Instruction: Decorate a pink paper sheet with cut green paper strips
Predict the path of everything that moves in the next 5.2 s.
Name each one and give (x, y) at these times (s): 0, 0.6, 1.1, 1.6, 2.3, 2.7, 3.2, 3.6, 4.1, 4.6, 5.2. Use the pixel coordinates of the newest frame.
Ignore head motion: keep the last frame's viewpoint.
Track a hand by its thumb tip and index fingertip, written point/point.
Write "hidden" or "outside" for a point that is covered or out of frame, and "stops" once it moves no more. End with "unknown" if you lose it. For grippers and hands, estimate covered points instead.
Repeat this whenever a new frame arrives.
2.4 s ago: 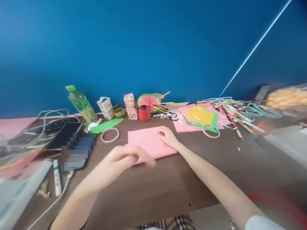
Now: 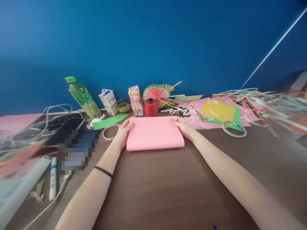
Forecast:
left hand: (135, 123)/(135, 117) (135, 124)/(134, 117) (136, 124)/(134, 118) (135, 125)/(134, 118) (135, 124)/(134, 118) (135, 124)/(134, 117) (135, 124)/(133, 118) (136, 126)/(135, 118) (132, 129)/(136, 121) (134, 128)/(136, 121) (135, 128)/(136, 120)

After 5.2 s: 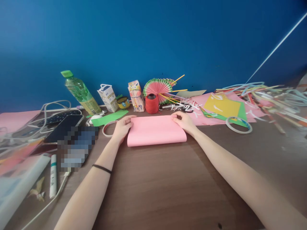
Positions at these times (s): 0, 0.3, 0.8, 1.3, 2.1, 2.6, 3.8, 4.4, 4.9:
pink paper sheet: (156, 130) (156, 130) (156, 131) (155, 131) (156, 132) (156, 132) (154, 127) (153, 124) (153, 125)
left hand: (135, 124)/(136, 117) (134, 124)/(136, 117) (134, 124)/(135, 116) (134, 124)/(136, 117) (132, 127)/(139, 126) (139, 129)/(141, 125) (141, 131)/(145, 124) (145, 144)/(149, 135) (150, 151)/(149, 138)
right hand: (173, 118)/(171, 118) (173, 119)/(171, 118) (172, 119)/(171, 117) (172, 119)/(170, 118) (171, 121)/(171, 118) (171, 121)/(170, 120) (150, 150)/(151, 135) (149, 147)/(151, 132) (152, 147)/(148, 135)

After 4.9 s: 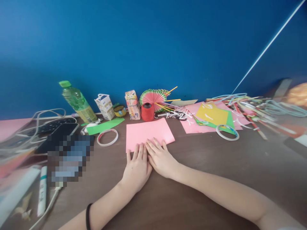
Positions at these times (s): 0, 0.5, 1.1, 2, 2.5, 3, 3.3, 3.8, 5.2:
left hand: (146, 160)/(146, 147) (146, 161)/(146, 147) (146, 162)/(144, 147) (146, 152)/(147, 148) (146, 151)/(148, 151) (142, 149)/(144, 152) (138, 146)/(140, 149) (133, 140)/(133, 142) (137, 145)/(142, 145)
right hand: (149, 156)/(145, 144) (151, 158)/(147, 147) (174, 145)/(173, 149) (152, 150)/(149, 147) (152, 150)/(150, 150) (154, 147)/(152, 149) (157, 143)/(156, 145) (157, 141)/(156, 143) (159, 140)/(157, 141)

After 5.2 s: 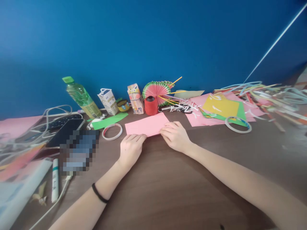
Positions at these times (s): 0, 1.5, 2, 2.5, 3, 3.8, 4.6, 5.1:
pink paper sheet: (147, 125) (154, 130) (154, 145) (160, 143) (161, 145) (163, 148) (164, 154) (164, 155)
left hand: (140, 138)/(146, 138) (133, 134)/(138, 135) (136, 136)/(132, 135) (134, 137)/(140, 139) (137, 133)/(136, 122) (136, 132)/(136, 133) (136, 138)/(138, 137) (133, 131)/(134, 128)
right hand: (163, 133)/(161, 135) (175, 117)/(175, 117) (167, 123)/(165, 121) (166, 123)/(167, 127) (163, 127)/(171, 130) (166, 122)/(172, 129) (173, 126)/(169, 123) (153, 151)/(146, 137)

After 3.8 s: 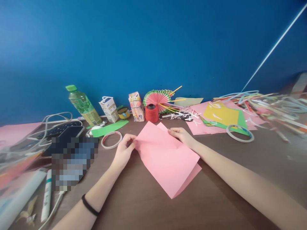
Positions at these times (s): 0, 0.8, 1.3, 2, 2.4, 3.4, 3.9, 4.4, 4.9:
pink paper sheet: (166, 158) (166, 165) (166, 166) (160, 166) (157, 169) (157, 173) (156, 175) (156, 176) (157, 161)
left hand: (137, 141)/(137, 141) (137, 147)/(139, 146) (134, 139)/(135, 136) (143, 152)/(148, 143) (144, 151)/(149, 141) (146, 154)/(151, 141) (148, 154)/(151, 140) (148, 154)/(151, 141) (146, 149)/(146, 138)
right hand: (167, 131)/(174, 137) (174, 134)/(171, 131) (154, 161)/(147, 146) (158, 147)/(155, 135) (156, 149)/(154, 137) (157, 147)/(153, 139) (157, 148)/(153, 140) (157, 150)/(153, 140) (162, 142)/(161, 133)

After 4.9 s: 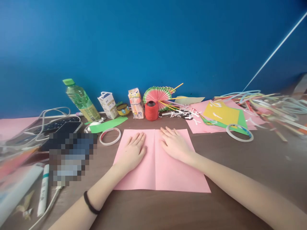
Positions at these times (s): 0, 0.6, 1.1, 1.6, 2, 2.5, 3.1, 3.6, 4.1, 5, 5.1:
left hand: (145, 146)/(145, 136) (144, 146)/(143, 135) (143, 145)/(142, 135) (144, 145)/(140, 134) (144, 146)/(140, 134) (144, 146)/(140, 134) (154, 155)/(154, 141) (154, 156)/(153, 141) (152, 154)/(149, 139) stops

